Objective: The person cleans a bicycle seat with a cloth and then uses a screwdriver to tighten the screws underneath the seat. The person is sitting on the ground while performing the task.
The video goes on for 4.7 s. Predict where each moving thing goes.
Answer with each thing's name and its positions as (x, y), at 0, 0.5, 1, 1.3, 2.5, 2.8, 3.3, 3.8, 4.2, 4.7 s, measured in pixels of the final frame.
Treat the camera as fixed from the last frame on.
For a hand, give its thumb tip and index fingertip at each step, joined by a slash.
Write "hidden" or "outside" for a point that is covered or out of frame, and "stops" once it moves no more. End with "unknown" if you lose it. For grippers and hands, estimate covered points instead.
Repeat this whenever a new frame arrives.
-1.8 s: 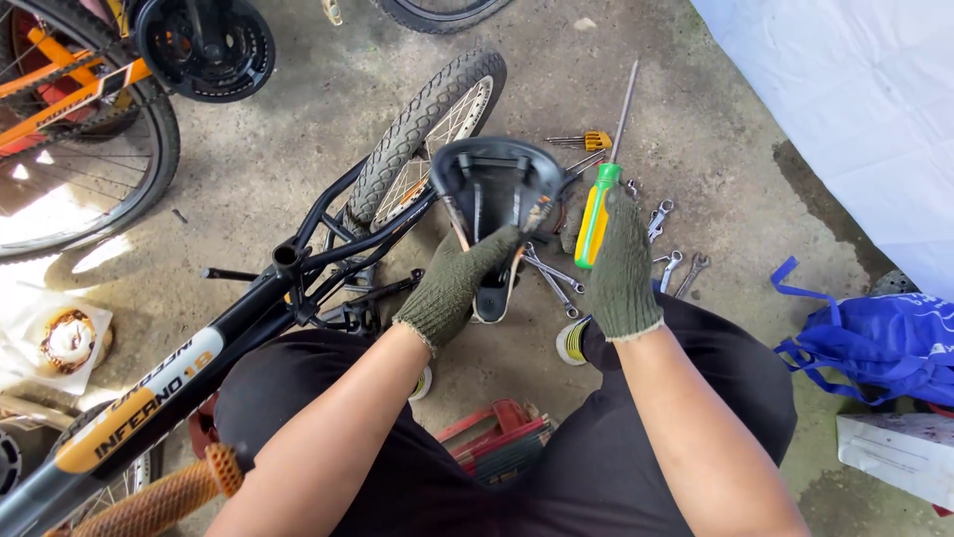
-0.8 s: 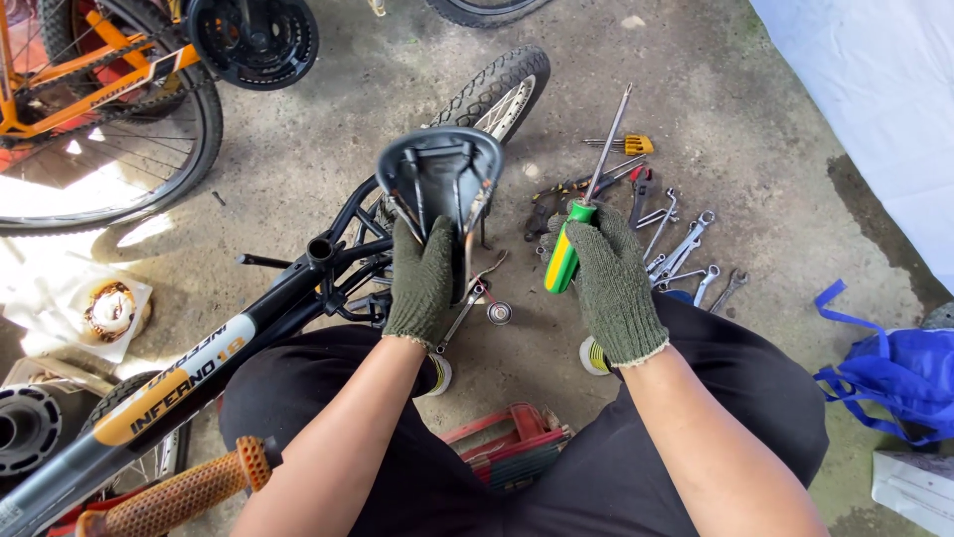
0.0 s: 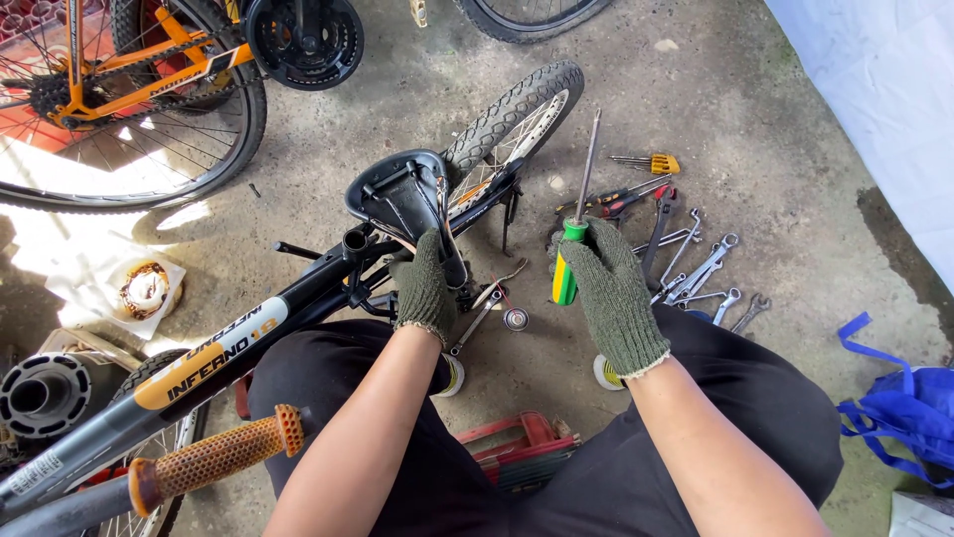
green and yellow screwdriver: (575, 225) (576, 231) (566, 240) (562, 251) (516, 271) (517, 278) (504, 295) (500, 296) (471, 318) (462, 321)
left hand: (429, 233)/(415, 247) (447, 241)/(438, 248) (504, 282)/(502, 292) (541, 254)/(540, 248) (523, 297)/(500, 291) (527, 294)/(500, 294) (509, 311)/(491, 312) (501, 316)/(488, 311) (473, 340)/(463, 326) (467, 330)/(466, 327)
right hand: (571, 242)/(571, 228) (569, 254)/(563, 233) (548, 258)/(559, 241) (551, 264)/(567, 271) (556, 321)/(556, 317) (544, 322)/(547, 318) (541, 316)/(547, 318) (528, 291)/(527, 291) (527, 282)/(527, 285) (526, 280)/(530, 290)

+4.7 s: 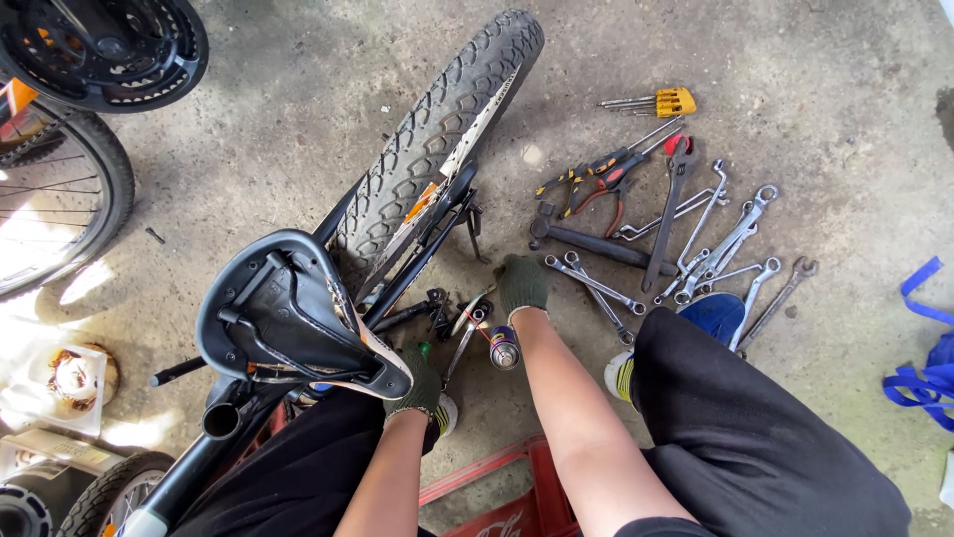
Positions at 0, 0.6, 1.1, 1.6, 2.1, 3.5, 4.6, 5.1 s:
worn toothbrush: (477, 301) (470, 309) (480, 301) (483, 282) (462, 270) (490, 402) hidden hidden
left hand: (432, 356)/(430, 351) (433, 349)/(428, 336) (444, 340)/(432, 327) (443, 348)/(433, 330) (450, 344)/(440, 332) (423, 323)/(415, 309) (534, 454)/(557, 357) (519, 433)/(542, 351)
right hand: (499, 265)/(507, 273) (506, 283)/(509, 283) (521, 262)/(522, 266) (528, 280)/(523, 267) (473, 240)/(491, 250) (556, 303)/(546, 296) (597, 399)/(605, 394) (643, 348)/(646, 307)

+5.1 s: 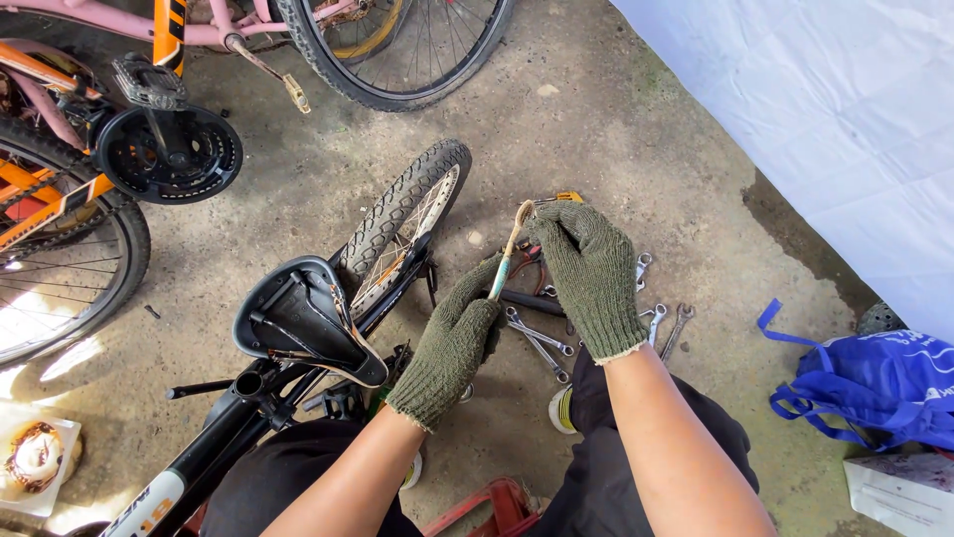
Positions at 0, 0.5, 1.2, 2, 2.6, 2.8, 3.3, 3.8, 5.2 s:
worn toothbrush: (507, 255) (515, 258) (520, 259) (502, 327) (494, 273) (504, 268) (498, 264) stops
left hand: (492, 306)/(501, 268) (501, 307)/(513, 269) (494, 310)/(515, 270) (481, 261)/(488, 252) (498, 267)/(492, 267) (492, 266)/(494, 270) (478, 274)/(500, 260) (494, 271)/(494, 261) (474, 257)/(470, 246)
right hand: (541, 224)/(540, 208) (543, 223)/(548, 206) (549, 221)/(564, 200) (492, 258)/(489, 240) (493, 262)/(490, 252) (482, 274)/(494, 253) (486, 266)/(496, 246) (486, 277)/(485, 245) (498, 285)/(485, 256)

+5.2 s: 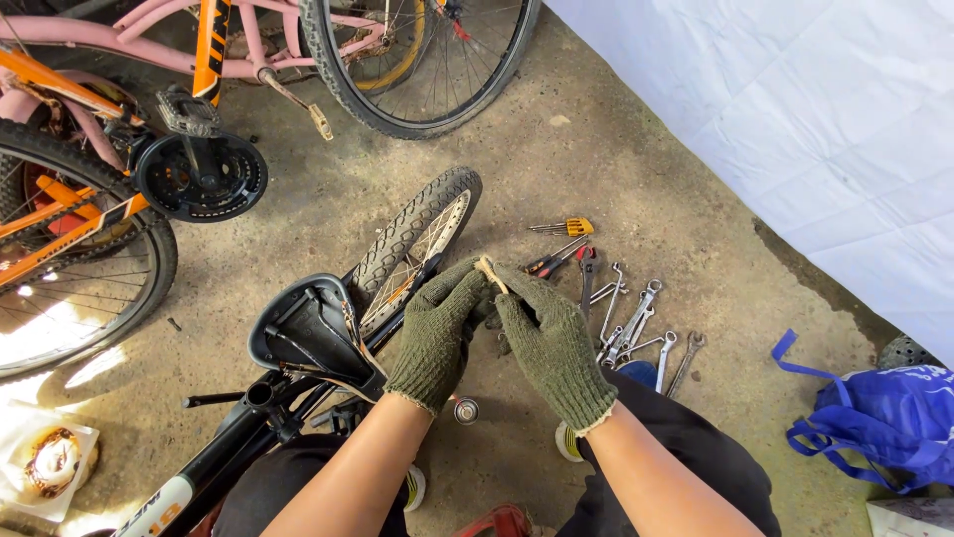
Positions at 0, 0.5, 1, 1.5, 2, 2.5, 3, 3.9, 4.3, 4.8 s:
right hand: (505, 303)/(493, 275) (507, 314)/(498, 270) (511, 321)/(504, 272) (513, 307)/(502, 265) (509, 315)/(496, 268) (502, 317)/(495, 273) (501, 316)/(491, 265) (486, 314)/(493, 295) (495, 311)/(494, 273) (492, 315)/(487, 277)

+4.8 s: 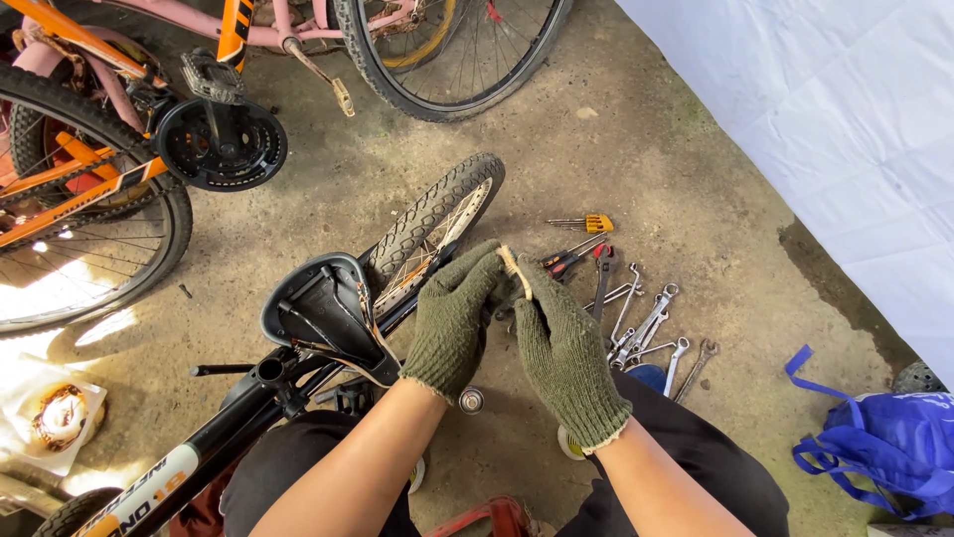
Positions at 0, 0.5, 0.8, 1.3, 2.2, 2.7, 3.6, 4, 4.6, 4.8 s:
left hand: (507, 264)/(503, 249) (517, 268)/(510, 255) (499, 274)/(506, 255) (496, 257)/(492, 238) (489, 255)/(487, 233) (504, 261)/(521, 256) (518, 263)/(516, 251) (510, 253)/(504, 247) (504, 259)/(500, 244) (526, 270)/(524, 246)
right hand: (518, 303)/(516, 264) (527, 307)/(523, 262) (516, 304)/(519, 259) (502, 300)/(513, 271) (504, 297)/(508, 272) (524, 302)/(522, 253) (500, 285)/(524, 261) (530, 303)/(535, 257) (522, 288)/(527, 251) (520, 294)/(527, 269)

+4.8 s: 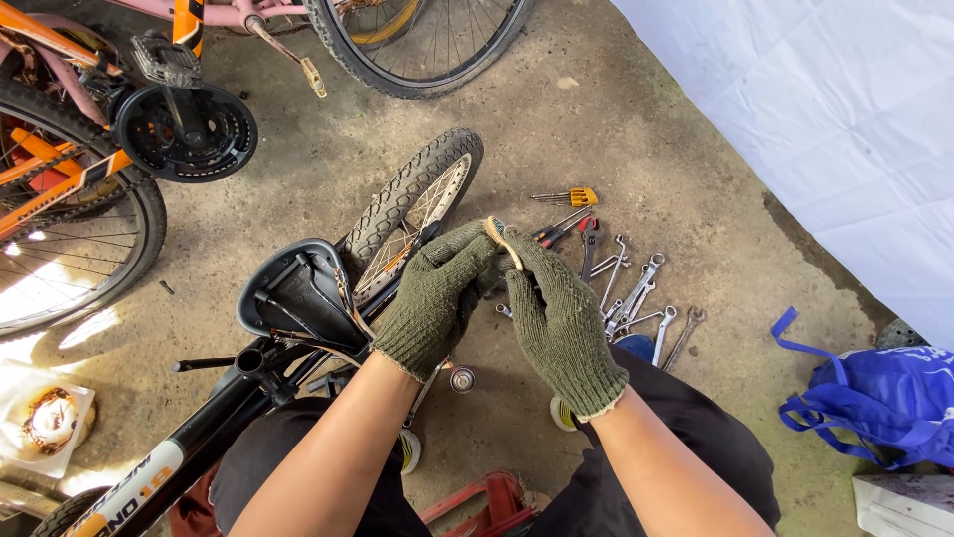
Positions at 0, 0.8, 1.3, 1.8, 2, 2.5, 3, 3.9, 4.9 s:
worn toothbrush: (511, 254) (509, 257) (509, 259) (537, 239) (532, 237) (533, 234) (528, 238) (513, 240) (485, 284)
left hand: (505, 252)/(503, 228) (486, 249)/(483, 240) (474, 253)/(477, 233) (491, 252)/(479, 220) (501, 256)/(486, 229) (521, 263)/(519, 240) (513, 260)/(507, 241) (498, 276)/(492, 251) (467, 304)/(460, 286)
right hand: (500, 276)/(505, 251) (499, 282)/(511, 256) (496, 285)/(507, 258) (538, 266)/(540, 227) (526, 266)/(536, 232) (518, 256)/(538, 220) (534, 250)/(533, 218) (509, 271)/(518, 224) (487, 316)/(488, 267)

